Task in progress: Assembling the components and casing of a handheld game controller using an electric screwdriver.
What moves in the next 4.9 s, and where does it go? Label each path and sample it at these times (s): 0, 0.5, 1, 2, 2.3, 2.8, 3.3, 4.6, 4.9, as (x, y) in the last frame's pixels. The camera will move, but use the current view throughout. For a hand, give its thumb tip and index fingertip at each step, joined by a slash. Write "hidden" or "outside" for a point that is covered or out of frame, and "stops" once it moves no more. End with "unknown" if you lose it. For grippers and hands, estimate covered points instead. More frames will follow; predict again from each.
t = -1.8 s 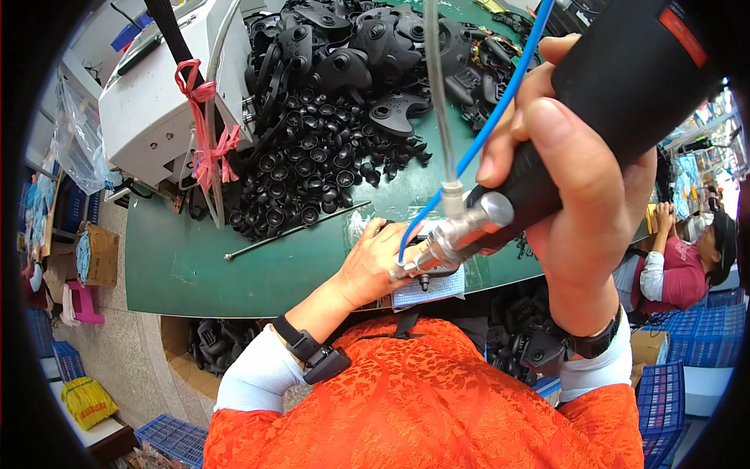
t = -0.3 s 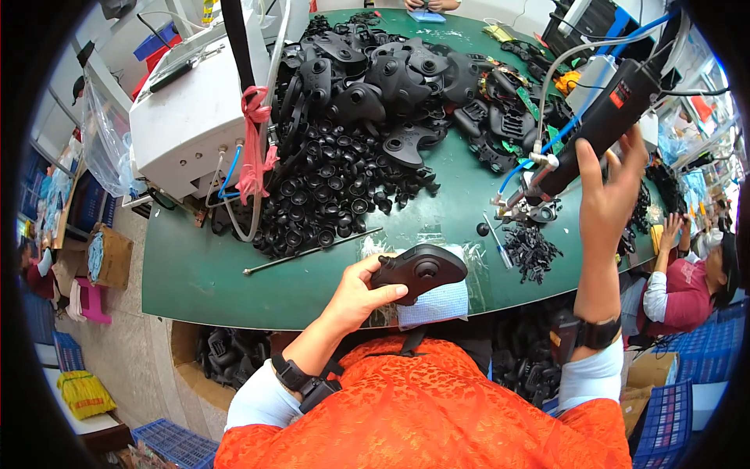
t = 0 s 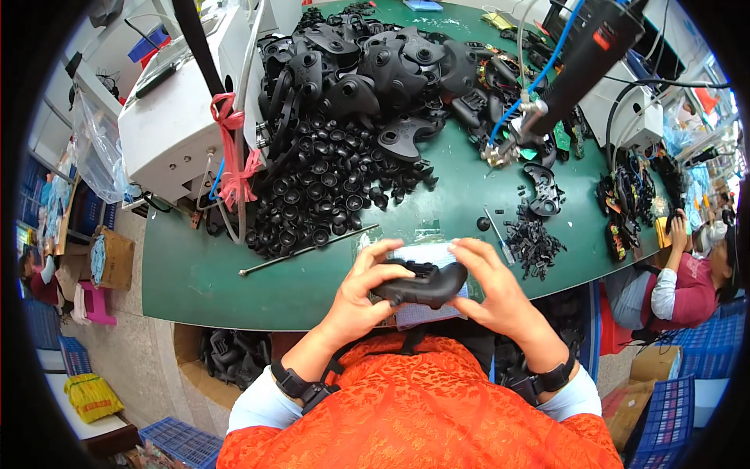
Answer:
assembled black game controller: (422, 285) (414, 279) (384, 254) (395, 252) (409, 257) (393, 248) (393, 268) hidden hidden
left hand: (400, 302)/(412, 275) (392, 287)/(406, 269) (360, 250)/(385, 245) (370, 253)/(398, 257) (380, 255)/(395, 269) (364, 264)/(365, 241) (370, 277)/(371, 252) (119, 422)/(101, 253) (318, 309)/(309, 274)
right hand: (455, 293)/(455, 245) (445, 290)/(441, 258) (437, 283)/(441, 254) (390, 306)/(407, 277) (403, 293)/(413, 256) (425, 260)/(432, 215) (417, 280)/(419, 254) (545, 161)/(557, 146) (519, 153)/(541, 140)

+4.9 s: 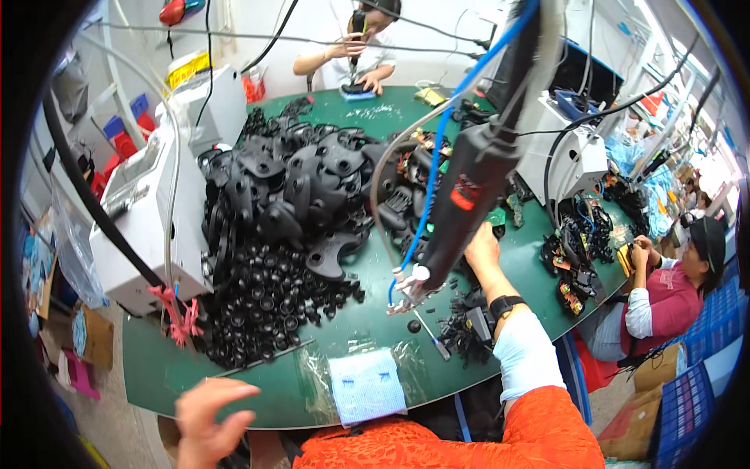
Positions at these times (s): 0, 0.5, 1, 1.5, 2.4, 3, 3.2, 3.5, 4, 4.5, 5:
black controller bottom shell: hidden (505, 225) (407, 377) (351, 372) (368, 382) (355, 381) (352, 386) (357, 396) (358, 396) (356, 392) (352, 398)
orange circuit board: hidden (452, 240) (369, 406) (348, 413) (362, 387) (380, 392) (383, 392) (385, 391) (391, 393) (367, 402) (363, 399)
left hand: (248, 424)/(238, 399) (337, 395)/(339, 379) (363, 410)/(363, 371) (327, 391)/(324, 372) (340, 388)/(340, 358) (337, 392)/(333, 363) (339, 373)/(332, 335) (345, 388)/(338, 369) (351, 398)/(337, 374) (350, 406)/(334, 381) (339, 405)/(335, 386)
right hand: (453, 235)/(474, 217) (514, 224)/(493, 227) (417, 384)/(394, 379) (365, 431)/(353, 390) (398, 383)/(391, 378) (400, 383)/(392, 376) (402, 383)/(393, 377) (406, 383)/(395, 380) (412, 386)/(403, 384) (385, 394)/(378, 392) (380, 392)/(369, 373)

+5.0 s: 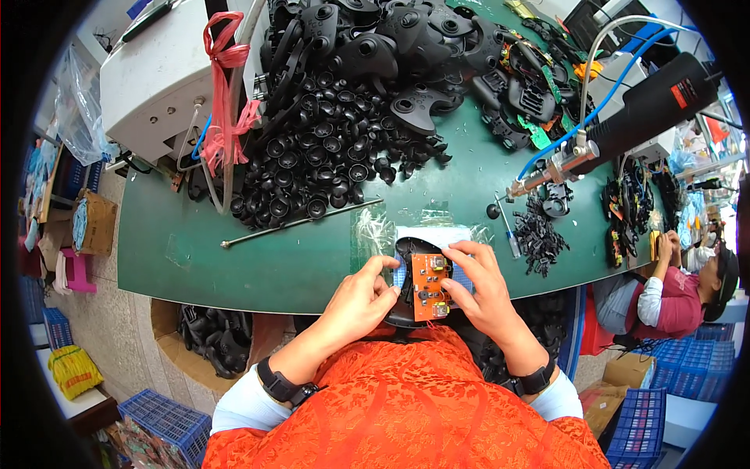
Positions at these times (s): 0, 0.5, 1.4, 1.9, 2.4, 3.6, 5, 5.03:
black controller bottom shell: (415, 283) (413, 285) (411, 284) (409, 274) (415, 286) (414, 285) (433, 299) (432, 299)
orange circuit board: (430, 286) (433, 287) (424, 287) (412, 279) (413, 282) (410, 275) (427, 291) (426, 296)
left hand: (396, 290)/(394, 265) (400, 294)/(396, 268) (407, 294)/(400, 269) (384, 284)/(374, 248) (397, 290)/(408, 265) (413, 288)/(398, 249) (421, 301)/(428, 285) (421, 302)/(428, 286)
right hand: (450, 281)/(447, 254) (443, 274)/(444, 256) (437, 275)/(438, 255) (525, 255)/(528, 245) (532, 277)/(538, 275) (493, 272)/(498, 267) (443, 302)/(441, 304) (443, 302)/(442, 304)

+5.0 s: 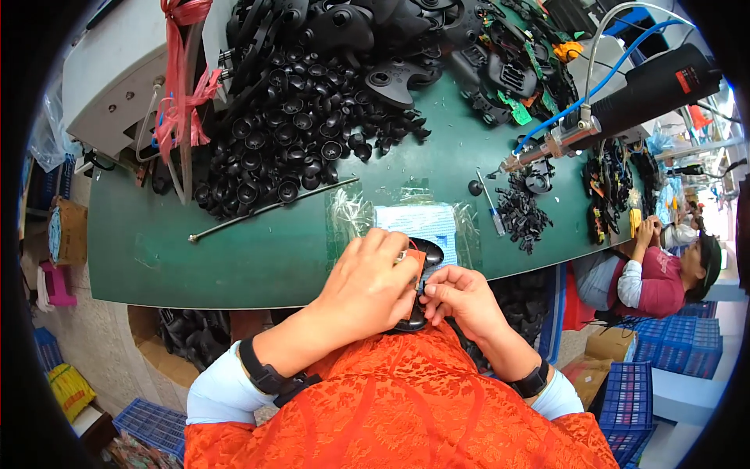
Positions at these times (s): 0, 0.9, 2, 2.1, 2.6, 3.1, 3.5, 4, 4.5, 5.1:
left hand: (405, 287)/(412, 268) (410, 287)/(409, 278) (412, 291)/(408, 282) (412, 291)/(408, 283) (411, 292)/(407, 282) (411, 292)/(407, 283) stops

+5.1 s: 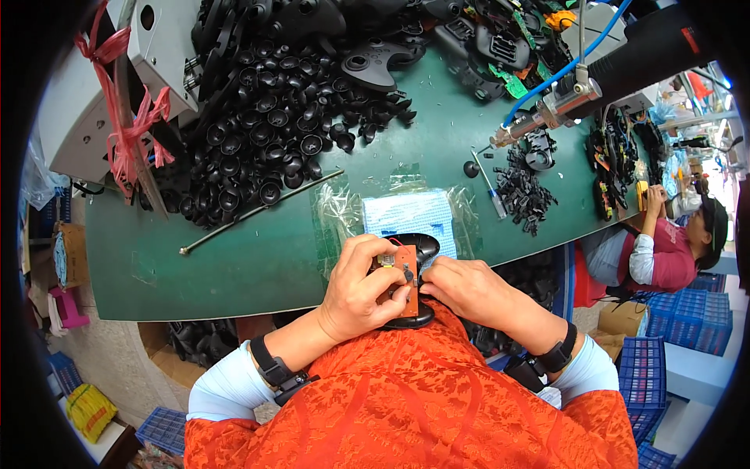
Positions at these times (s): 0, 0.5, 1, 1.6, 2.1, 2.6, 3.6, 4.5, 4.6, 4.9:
black controller bottom shell: (410, 280) (409, 279) (410, 280) (411, 281) (411, 279) (391, 281) (394, 270) (394, 269) (398, 267) (387, 271)
orange circuit board: (403, 280) (403, 279) (403, 280) (404, 281) (403, 280) (391, 276) (392, 266) (390, 265) (397, 263) (386, 266)
left hand: (401, 287)/(396, 278) (401, 288)/(396, 278) (400, 290)/(398, 279) (401, 290)/(398, 278) (403, 290)/(398, 278) (380, 311)/(368, 258) (372, 287)/(381, 238) (377, 289)/(383, 237) (376, 292)/(381, 236) (363, 292)/(369, 242)
right hand: (426, 290)/(435, 281) (424, 293)/(429, 281) (426, 288)/(430, 280) (423, 285)/(431, 288) (429, 279)/(435, 282) (427, 287)/(427, 257) (421, 257)/(422, 249) (406, 269)/(399, 240) (418, 280)/(419, 230) (419, 299)/(422, 228)

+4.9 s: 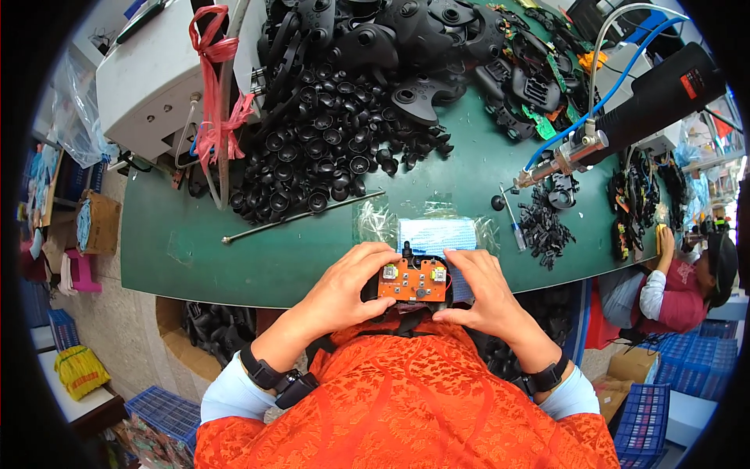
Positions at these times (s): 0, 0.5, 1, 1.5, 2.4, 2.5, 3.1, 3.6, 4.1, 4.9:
left hand: (388, 302)/(401, 256) (389, 303)/(403, 262) (387, 301)/(397, 267) (383, 299)/(390, 267) (387, 304)/(396, 266) (391, 305)/(399, 266) (388, 302)/(394, 264) (388, 299)/(400, 268) (399, 295)/(408, 257) (402, 294)/(408, 250)
right hand: (438, 315)/(448, 250) (425, 315)/(438, 252) (428, 316)/(441, 256) (427, 315)/(440, 255) (428, 311)/(441, 256) (429, 310)/(441, 256) (431, 306)/(442, 254) (427, 309)/(442, 254) (434, 303)/(446, 262) (432, 281)/(427, 257)

